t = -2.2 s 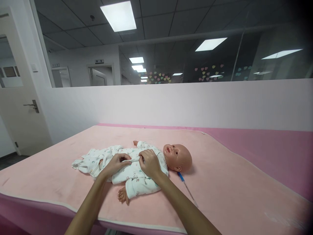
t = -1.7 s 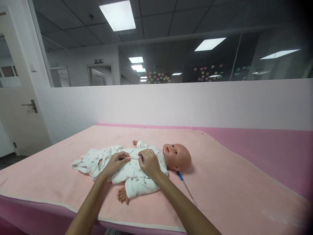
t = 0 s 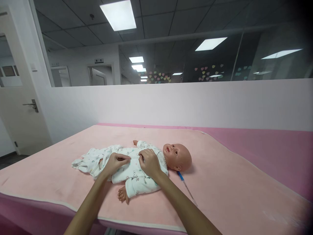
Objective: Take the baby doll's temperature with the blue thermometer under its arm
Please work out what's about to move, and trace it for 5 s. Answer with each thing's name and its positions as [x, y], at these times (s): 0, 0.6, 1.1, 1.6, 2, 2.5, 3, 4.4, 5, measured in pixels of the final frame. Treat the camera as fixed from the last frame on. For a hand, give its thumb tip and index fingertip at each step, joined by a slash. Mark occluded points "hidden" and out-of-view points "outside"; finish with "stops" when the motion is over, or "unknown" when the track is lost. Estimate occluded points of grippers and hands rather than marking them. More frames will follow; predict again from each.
blue-tipped thermometer: [185, 184] [185, 184] [185, 184] [185, 184] [185, 184] [185, 184] [180, 175] hidden hidden
left hand: [129, 160]/[131, 159] [130, 160]/[131, 160] [129, 161]/[131, 160] [131, 152]/[132, 150] [151, 145]/[153, 148] [150, 148]/[148, 154] [144, 143]/[146, 146] stops
right hand: [142, 156]/[139, 157] [142, 156]/[139, 157] [142, 156]/[139, 157] [144, 156]/[141, 157] [150, 152]/[145, 153] [187, 181]/[185, 181] [190, 179]/[188, 181] [150, 148]/[149, 138] [153, 146]/[151, 142]

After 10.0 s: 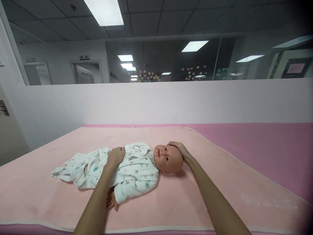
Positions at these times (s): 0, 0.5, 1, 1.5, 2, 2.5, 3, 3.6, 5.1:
left hand: [123, 148]/[123, 154] [125, 149]/[125, 150] [126, 151]/[124, 143] [127, 151]/[125, 145] [127, 150]/[125, 146] [126, 149]/[124, 146] [126, 149]/[123, 142] [126, 149]/[126, 145] [126, 149]/[125, 145]
right hand: [170, 143]/[169, 147] [170, 143]/[168, 146] [169, 143]/[168, 146] [169, 144]/[165, 144] [169, 145]/[164, 140] [169, 145]/[164, 141] [169, 145]/[163, 143] [169, 145]/[164, 141] [169, 145]/[164, 145]

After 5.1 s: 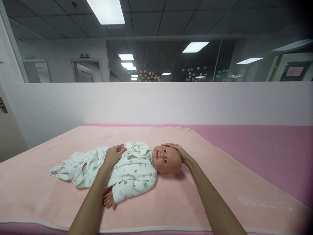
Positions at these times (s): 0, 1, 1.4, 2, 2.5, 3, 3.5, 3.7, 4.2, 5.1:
left hand: [125, 149]/[124, 145] [124, 151]/[122, 143] [124, 151]/[123, 143] [123, 151]/[123, 147] [122, 146]/[123, 139] [138, 151]/[139, 154] [136, 148]/[138, 151] stops
right hand: [167, 145]/[163, 146] [167, 144]/[164, 145] [168, 143]/[165, 139] [169, 142]/[165, 139] [171, 142]/[169, 143] [144, 166]/[144, 171] [143, 158]/[139, 160] stops

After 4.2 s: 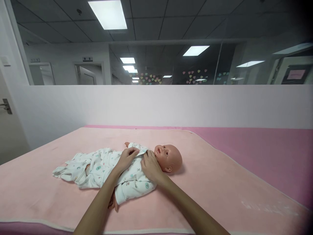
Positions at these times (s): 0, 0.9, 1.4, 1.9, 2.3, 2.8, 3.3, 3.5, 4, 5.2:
blue-tipped thermometer: hidden hidden [146, 150] [145, 153] [145, 153] [145, 153] [165, 157] [183, 182] [166, 179] [167, 178]
left hand: [139, 150]/[140, 153] [139, 151]/[141, 153] [140, 151]/[141, 154] [138, 151]/[138, 146] [136, 156]/[136, 150] [135, 156]/[133, 152] [141, 152]/[141, 151] [147, 153]/[148, 153] [145, 154]/[147, 154] [148, 161]/[148, 156]
right hand: [144, 159]/[142, 160] [144, 157]/[140, 160] [150, 153]/[145, 150] [159, 147]/[160, 143] [159, 149]/[161, 148] [160, 152]/[163, 148] [176, 158]/[179, 152] [196, 186]/[197, 180] [170, 188]/[163, 186] [150, 160]/[147, 159]

